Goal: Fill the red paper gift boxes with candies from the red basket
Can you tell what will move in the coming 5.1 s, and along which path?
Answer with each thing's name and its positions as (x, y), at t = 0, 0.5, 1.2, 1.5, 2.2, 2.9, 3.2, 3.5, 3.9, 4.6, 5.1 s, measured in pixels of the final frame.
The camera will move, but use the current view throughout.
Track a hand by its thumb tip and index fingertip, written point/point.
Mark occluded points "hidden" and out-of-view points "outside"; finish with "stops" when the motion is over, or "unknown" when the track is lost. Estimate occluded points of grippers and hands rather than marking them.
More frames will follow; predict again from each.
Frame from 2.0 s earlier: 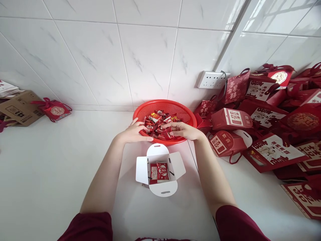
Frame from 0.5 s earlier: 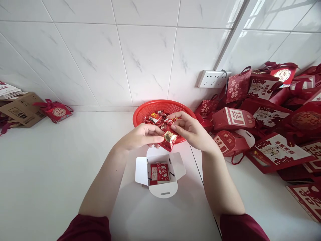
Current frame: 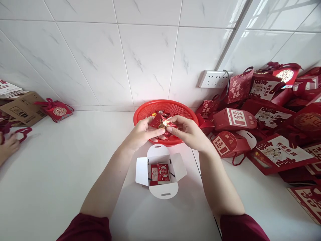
red gift box with gold cord handles: (160, 173) (160, 173) (160, 173) (160, 173) (160, 173) (160, 173) (160, 173) (160, 173) (165, 163) (164, 168) (164, 170)
red and gold wrapped candy: (160, 123) (162, 125) (213, 111) (193, 121) (162, 172) (162, 172) (162, 172) (162, 172) hidden hidden hidden
left hand: (167, 130)/(166, 123) (167, 133)/(166, 124) (152, 139)/(149, 131) (161, 139)/(156, 142) (158, 146)/(152, 151) (159, 135)/(160, 135) (147, 130)/(148, 129) (141, 170)/(149, 151) (156, 173)/(160, 165) (154, 173)/(155, 152) (154, 173)/(162, 161)
right hand: (169, 128)/(166, 126) (169, 128)/(166, 128) (223, 105)/(228, 101) (205, 113)/(205, 107) (169, 146)/(164, 146) (190, 146)/(187, 138) (194, 155)/(192, 144) (186, 177)/(186, 149) (173, 173)/(175, 153) (173, 172)/(178, 147) (173, 168)/(167, 163)

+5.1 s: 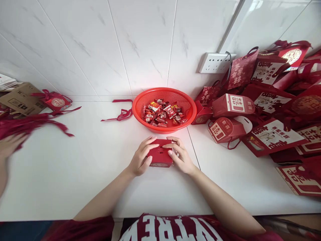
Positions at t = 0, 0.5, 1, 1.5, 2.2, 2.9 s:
red gift box with gold cord handles: (160, 153) (159, 154) (159, 156) (158, 155) (150, 151) (122, 142)
left hand: (152, 157)/(159, 145) (156, 165)/(161, 149) (153, 168)/(157, 146) (133, 129)/(129, 120) (143, 162)/(148, 151) (125, 149)/(124, 138)
right hand: (170, 151)/(164, 148) (169, 152)/(163, 148) (169, 154)/(162, 150) (168, 154)/(162, 150) (171, 155)/(166, 145) (164, 164)/(156, 155)

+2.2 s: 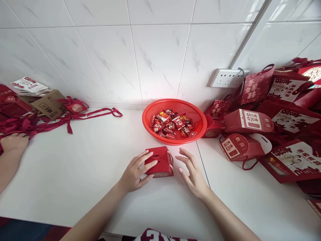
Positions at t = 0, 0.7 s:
red gift box with gold cord handles: (159, 162) (132, 150)
left hand: (151, 173)/(157, 162) (134, 157)/(134, 146)
right hand: (180, 169)/(176, 158) (172, 178)/(164, 167)

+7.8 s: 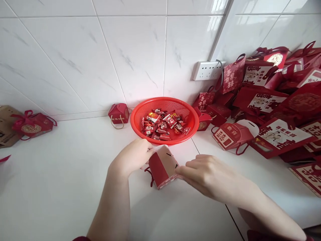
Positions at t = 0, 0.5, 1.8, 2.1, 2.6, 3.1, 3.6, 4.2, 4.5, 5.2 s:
red gift box with red cord handles: (164, 167) (167, 167) (177, 170) (177, 172) (178, 168) (176, 166) (175, 165) (172, 168) (174, 165) (175, 163)
right hand: (183, 175)/(181, 178) (197, 167)/(189, 167) (189, 159)/(196, 163) (202, 154)/(195, 154) (195, 165)/(204, 167) (199, 161)/(206, 163) (194, 155)/(196, 167) (193, 159)/(192, 161) (197, 170)/(192, 169) (194, 177)/(193, 181)

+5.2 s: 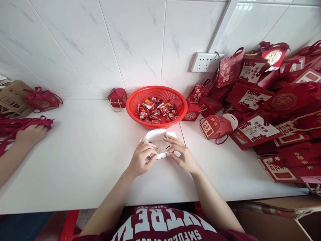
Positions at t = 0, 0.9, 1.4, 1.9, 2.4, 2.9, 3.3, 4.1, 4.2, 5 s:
red gift box with red cord handles: (160, 145) (166, 159) (167, 158) (160, 153) (156, 149) stops
left hand: (156, 155)/(157, 157) (167, 172)/(166, 171) (169, 172)/(166, 170) (155, 161)/(150, 142) (149, 158)/(150, 158) (150, 156)/(151, 155) (146, 145)/(136, 150) (145, 144)/(137, 148) (145, 141)/(137, 147) (133, 133)/(131, 140)
right hand: (168, 153)/(167, 156) (170, 140)/(167, 139) (167, 144)/(166, 148) (161, 134)/(158, 135) (164, 143)/(166, 150) (167, 148)/(168, 151) (162, 141)/(170, 145) (164, 143)/(171, 146) (164, 139)/(172, 144) (159, 111)/(161, 110)

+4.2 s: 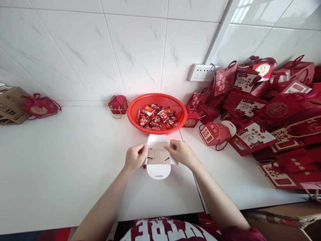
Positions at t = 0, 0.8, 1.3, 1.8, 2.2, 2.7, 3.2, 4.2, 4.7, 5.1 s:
red and white wrapped candy: hidden hidden (159, 118) (160, 130) (157, 130) (160, 131) (157, 134) (160, 156) (155, 158) (155, 158)
left hand: (148, 149)/(139, 155) (135, 140)/(133, 147) (131, 133)/(132, 135) (156, 127)/(152, 133) (154, 126)/(153, 130) (160, 136)/(156, 136) (160, 139)/(158, 136) (148, 142)/(141, 147) (149, 143)/(148, 148) (147, 148)/(147, 148)
right hand: (166, 146)/(176, 151) (160, 118)/(162, 116) (160, 118)/(161, 115) (161, 134)/(160, 126) (159, 132)/(158, 125) (159, 134)/(160, 134) (161, 132)/(161, 135) (162, 149)/(160, 153) (163, 137)/(159, 141) (158, 131)/(154, 125)

